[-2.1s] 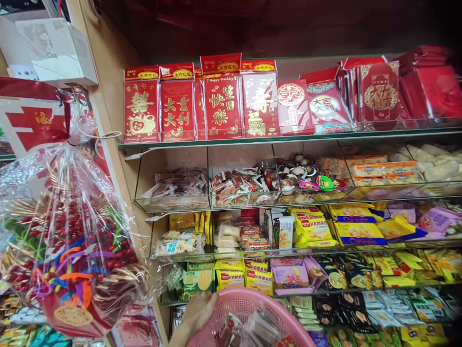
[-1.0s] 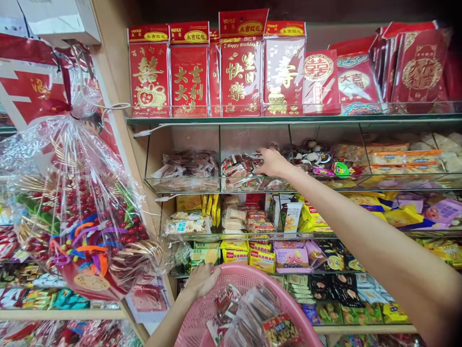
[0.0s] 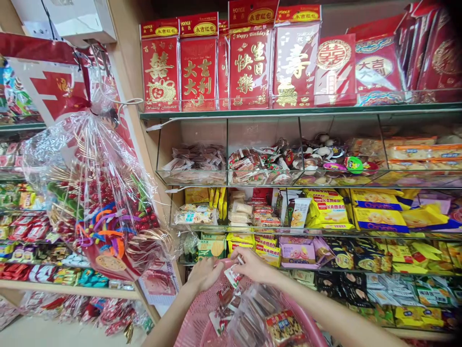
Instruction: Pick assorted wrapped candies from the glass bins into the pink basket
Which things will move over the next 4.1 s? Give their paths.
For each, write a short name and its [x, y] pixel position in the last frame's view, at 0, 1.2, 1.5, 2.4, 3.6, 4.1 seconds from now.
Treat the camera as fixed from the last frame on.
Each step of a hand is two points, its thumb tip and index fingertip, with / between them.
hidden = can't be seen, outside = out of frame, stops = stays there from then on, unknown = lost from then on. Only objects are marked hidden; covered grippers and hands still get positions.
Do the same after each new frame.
pink plastic basket: [247, 313] [238, 294] [237, 293] [242, 306] [239, 297] [236, 297]
red and white wrapped candy: hidden [242, 160] [242, 159] [230, 263] hidden hidden
left hand: [221, 261]/[218, 271] [213, 259]/[210, 268] [213, 259]/[209, 267] [219, 254]/[213, 264] [212, 260]/[209, 270] [210, 260]/[207, 270]
right hand: [235, 269]/[232, 261] [245, 162]/[241, 162] [246, 155]/[245, 158] [240, 251]/[243, 257] [244, 152]/[251, 160] [241, 147]/[245, 151]

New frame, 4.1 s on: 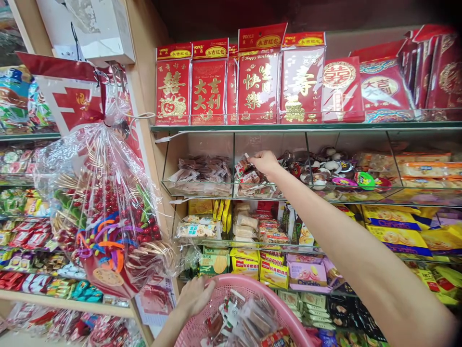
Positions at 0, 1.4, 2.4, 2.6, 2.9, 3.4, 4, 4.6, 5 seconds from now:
pink plastic basket: [241, 323] hidden [247, 318] [245, 316] [242, 316] [243, 325] [246, 336] stops
red and white wrapped candy: [248, 161] [232, 293] hidden hidden hidden hidden hidden hidden hidden
red and white wrapped candy: hidden hidden hidden [246, 171] [244, 176] [248, 173] [243, 270] [241, 287] hidden
right hand: [248, 159]/[252, 163] [234, 291]/[238, 293] [258, 166]/[258, 169] [247, 170]/[249, 173] [243, 178]/[247, 177] [248, 167]/[252, 167] [245, 260]/[247, 265] [248, 280]/[250, 290] [252, 285]/[250, 291]

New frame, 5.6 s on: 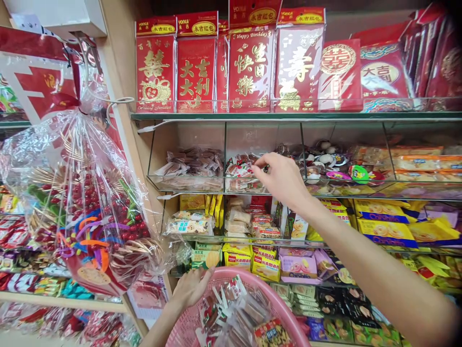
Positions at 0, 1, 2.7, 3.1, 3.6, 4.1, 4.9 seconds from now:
pink plastic basket: [237, 318] [235, 320] hidden [232, 336] [233, 336] [233, 337] [237, 324]
red and white wrapped candy: hidden [238, 167] [218, 293] [219, 295] hidden hidden hidden
right hand: [254, 167]/[256, 170] [238, 177]/[243, 170] [221, 305]/[215, 292] [225, 299]/[222, 293] [225, 296]/[220, 293] [225, 297]/[219, 293] [237, 193]/[233, 188]

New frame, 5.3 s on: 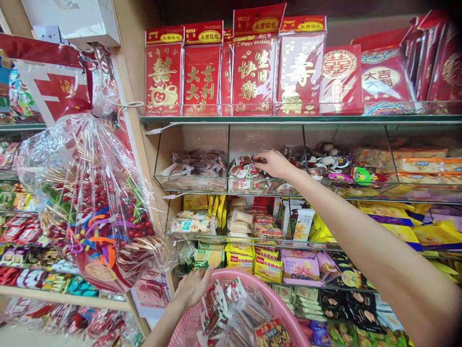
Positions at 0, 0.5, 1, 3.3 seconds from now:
right hand: [256, 164]/[253, 159] [252, 169]/[253, 161] [252, 165]/[258, 163] [228, 201]/[227, 203]

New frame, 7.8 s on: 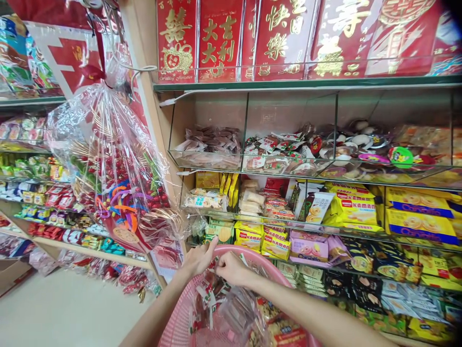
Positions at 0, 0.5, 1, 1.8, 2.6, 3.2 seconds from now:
pink plastic basket: [235, 307] [235, 299] [238, 285] [234, 285] [234, 286] [238, 303]
red and white wrapped candy: hidden hidden hidden hidden [292, 125] [232, 259]
left hand: [217, 243]/[212, 253] [216, 245]/[212, 253] [211, 247]/[211, 250] [207, 244]/[206, 254] [209, 243]/[207, 260] [213, 241]/[211, 258]
right hand: [221, 272]/[222, 278] [212, 274]/[214, 276] [277, 140]/[279, 149] unknown

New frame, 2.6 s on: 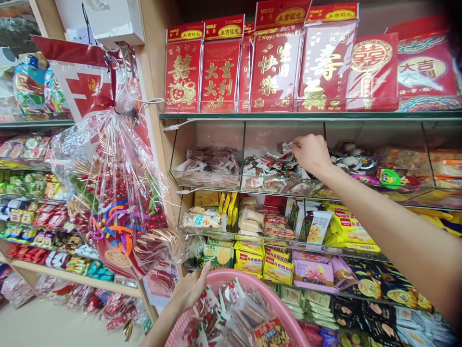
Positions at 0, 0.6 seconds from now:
pink plastic basket: [237, 319] [241, 342]
red and white wrapped candy: [288, 147] [234, 287]
right hand: [293, 145]/[291, 145] [239, 275]/[236, 288]

